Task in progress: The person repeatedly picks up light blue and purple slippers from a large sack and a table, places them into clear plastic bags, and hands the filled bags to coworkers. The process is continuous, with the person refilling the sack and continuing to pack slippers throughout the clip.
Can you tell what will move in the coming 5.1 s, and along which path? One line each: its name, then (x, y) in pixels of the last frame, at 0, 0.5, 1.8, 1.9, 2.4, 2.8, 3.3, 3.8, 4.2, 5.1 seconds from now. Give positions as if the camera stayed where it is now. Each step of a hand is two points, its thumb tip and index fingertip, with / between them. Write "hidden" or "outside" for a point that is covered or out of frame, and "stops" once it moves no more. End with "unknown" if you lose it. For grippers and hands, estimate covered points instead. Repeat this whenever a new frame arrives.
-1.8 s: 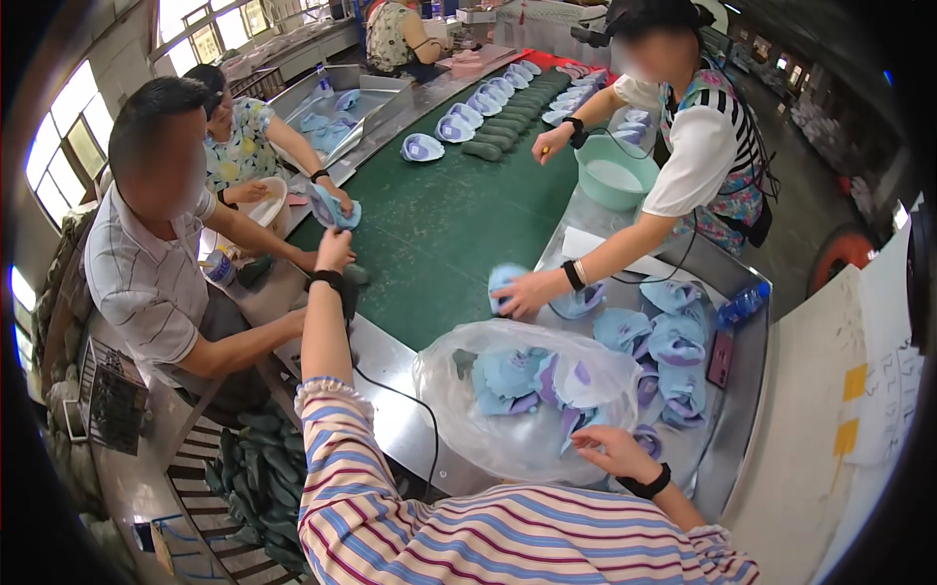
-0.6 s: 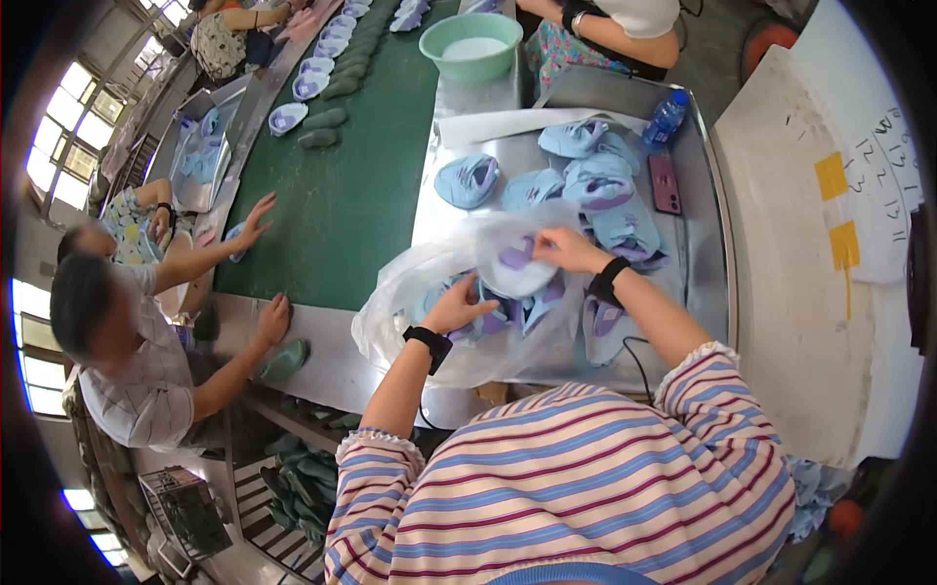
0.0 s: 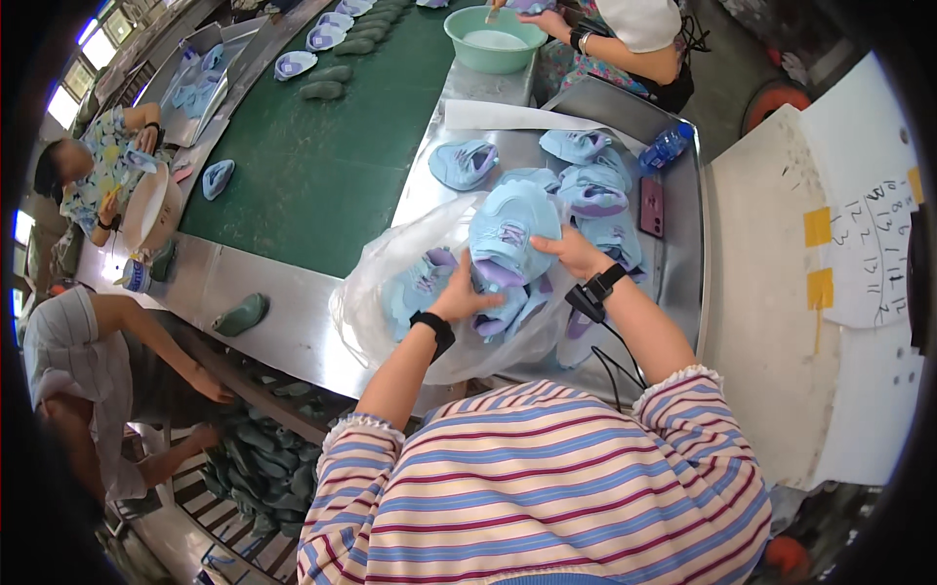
bunch of blue and purple shoe uppers: (512, 234) (551, 211) (623, 288) (529, 300) (366, 275) hidden hidden hidden hidden hidden
stack of light blue shoe uppers: (422, 292) (477, 292) (461, 253) (464, 255) (391, 292) (406, 312) (392, 308) (385, 319) (393, 312) (364, 259)
light blue shoe upper: (530, 304) (530, 304) (530, 304) (530, 304) (530, 304) (507, 267) (585, 154) (585, 154) (585, 154) hidden
blue shoe upper with purple tongue: hidden hidden hidden hidden hidden (502, 311) (502, 311) (502, 311) (478, 350) hidden
left hand: (496, 292)/(461, 257) (464, 268)/(449, 255) (441, 236)/(438, 222) (459, 245)/(456, 226) (337, 285)/(322, 264) (390, 330)/(401, 327) (372, 312)/(380, 312) (357, 328)/(368, 330) (365, 318)/(374, 317) (387, 260)/(375, 254)
right hand: (534, 236)/(526, 224) (584, 214)/(574, 203) (643, 266)/(605, 249) (555, 264)/(531, 253) (511, 304)/(481, 281) (547, 267)/(536, 239) (513, 290)/(515, 263) (527, 251)/(524, 268) (511, 345)/(496, 338) (468, 233)/(464, 219)

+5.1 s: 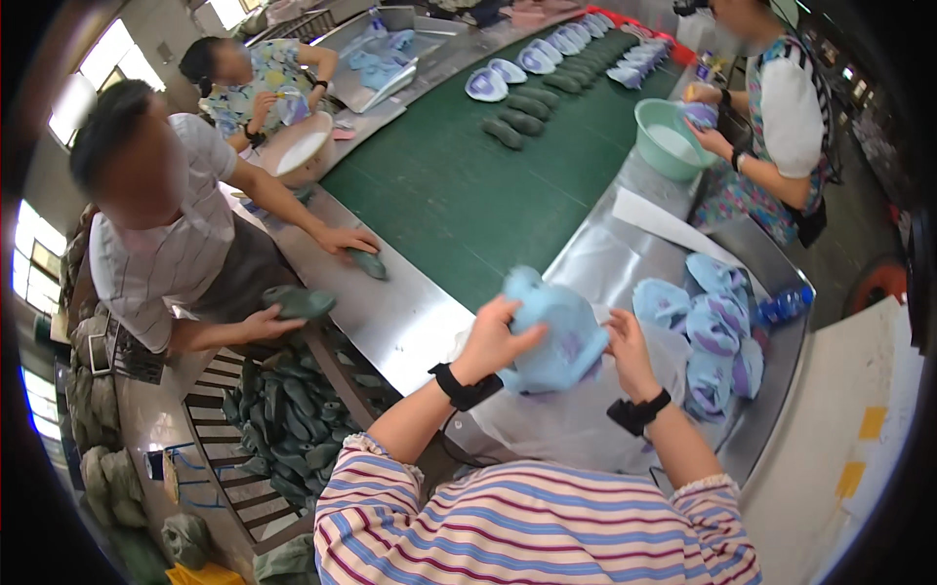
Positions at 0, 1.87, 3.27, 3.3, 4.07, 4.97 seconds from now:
clear plastic bag: (571, 402) (571, 402) (571, 402) (571, 402) (555, 377) (627, 444)
stack of light blue shoe uppers: (550, 333) (461, 107) (461, 107) (461, 107) hidden hidden
blue shoe upper with purple tongue: hidden (552, 378) (743, 383) (731, 377) (401, 147) hidden
left hand: (541, 327)/(530, 315) (517, 413)/(512, 366) (686, 371)/(693, 358) (678, 369)/(690, 372) (469, 295)/(452, 267) (554, 501)/(562, 501)
right hand: (609, 328)/(609, 314) (577, 384)/(580, 368) (731, 420)/(746, 408) (722, 416)/(736, 406) (633, 397)/(659, 357) (582, 481)/(640, 459)

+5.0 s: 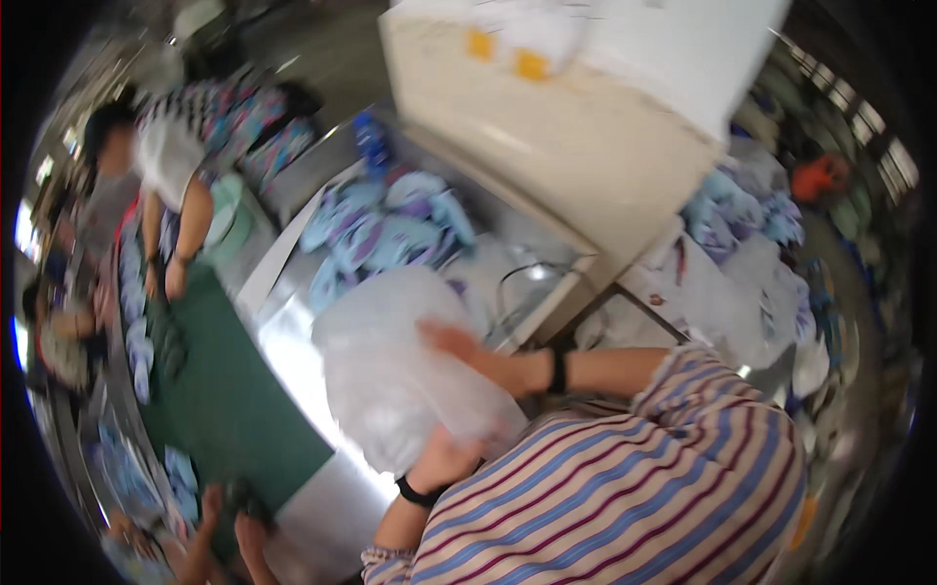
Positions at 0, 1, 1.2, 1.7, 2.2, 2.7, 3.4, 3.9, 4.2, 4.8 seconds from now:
clear plastic bag: (410, 366) (762, 341) (796, 402) (721, 304) (736, 292) (743, 287) stops
white plastic bag of shoe uppers: hidden hidden hidden hidden hidden (647, 534) (647, 534) (647, 534) (650, 530) (794, 507)
knotted clear bag of shoe uppers: hidden hidden hidden hidden hidden (645, 559) (645, 559) (635, 552) (631, 558) (746, 577)
left hand: (467, 440)/(471, 430) (746, 381)/(752, 361) (764, 381)/(778, 357) (722, 309)/(731, 280) (757, 296)/(762, 258) (791, 300)/(794, 276) (662, 533)/(658, 536) (620, 506)/(619, 510) (657, 519)/(655, 517) (793, 487)/(799, 483)
right hand: (454, 407)/(418, 359) (786, 373)/(788, 348) (810, 421)/(815, 415) (738, 359)/(736, 357) (757, 265)/(754, 265) (710, 486)/(708, 485) (647, 554)/(647, 560) (634, 555)/(638, 560) (621, 568)/(621, 566) outside

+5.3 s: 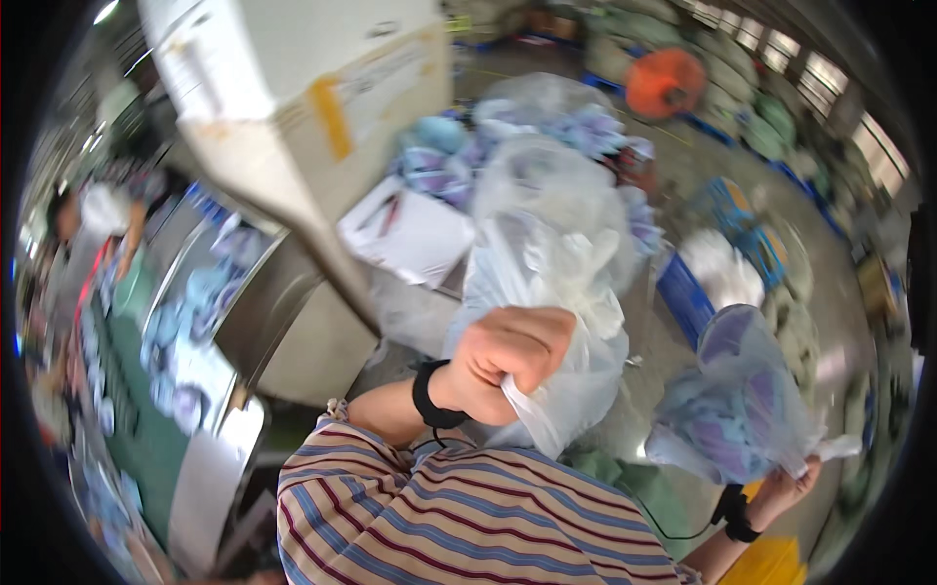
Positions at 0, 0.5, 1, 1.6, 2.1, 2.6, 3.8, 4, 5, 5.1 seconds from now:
white plastic bag of shoe uppers: (549, 344) (177, 376) (176, 444) (180, 435) (165, 409) (153, 395) (136, 426) (130, 424) (156, 359) (151, 367)
knotted clear bag of shoe uppers: (732, 402) (413, 203) (125, 242) (195, 293) (141, 246) (164, 256) (167, 278) stops
shoe upper with purple lining: hidden hidden (183, 398) (183, 398) (183, 398) (183, 398) (199, 410) (192, 383) (152, 325) (152, 325)
left hand: (555, 393)/(506, 388) (119, 405)/(130, 424) (133, 468)/(136, 489) (134, 467)/(141, 490) (114, 436)/(114, 455) (120, 421)/(119, 439) (112, 453)/(120, 474) (103, 446)/(107, 464) (152, 341)/(146, 338) (174, 335)/(167, 325)
right hand: (791, 465)/(798, 464) (566, 83)/(571, 31) (131, 162)/(127, 160) (173, 220)/(173, 223) (144, 208)/(142, 208) (176, 184)/(169, 180) (211, 399)/(194, 387) (201, 378)/(186, 363) unknown

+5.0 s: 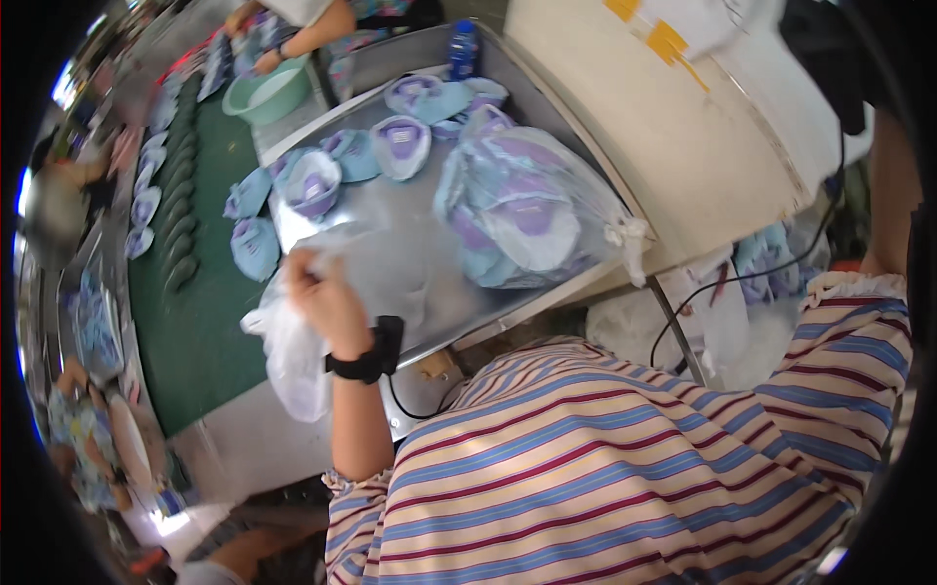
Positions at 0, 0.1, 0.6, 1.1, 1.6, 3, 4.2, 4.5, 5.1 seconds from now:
white plastic bag of shoe uppers: (344, 300) (335, 316) (348, 318) (344, 318) (341, 322) (347, 301) (356, 314) (369, 329) (332, 339)
left hand: (345, 261)/(336, 253) (405, 275)/(400, 254) (362, 342)/(355, 331) (364, 325)/(357, 337) (307, 324)/(336, 355) (277, 350)/(259, 362) (473, 365)/(457, 342) (402, 425)/(398, 422) (218, 425)/(209, 419)

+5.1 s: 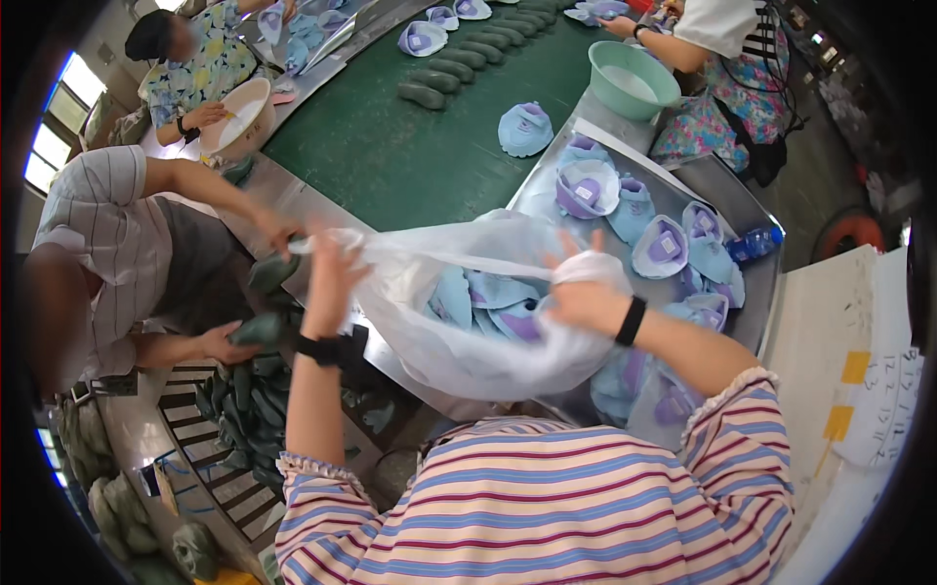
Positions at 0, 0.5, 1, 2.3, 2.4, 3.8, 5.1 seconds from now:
white plastic bag of shoe uppers: (483, 307) (473, 295) (493, 325) (489, 306) (489, 304) (521, 333) (521, 333)
stack of light blue shoe uppers: (490, 304) (490, 304) hidden (513, 311) (513, 310) (499, 307) (524, 314)
left hand: (326, 239)/(317, 218) (316, 225)/(300, 210) (458, 298)/(456, 257) (522, 308)/(497, 287) (517, 312)/(494, 294) (453, 294)/(450, 269) (450, 280)/(476, 267)
right hand: (551, 311)/(553, 276) (623, 237)/(616, 224) (533, 253)/(529, 233) (547, 290)/(539, 273) (558, 283)/(552, 266) (549, 303)/(546, 275) (542, 339)/(527, 279)

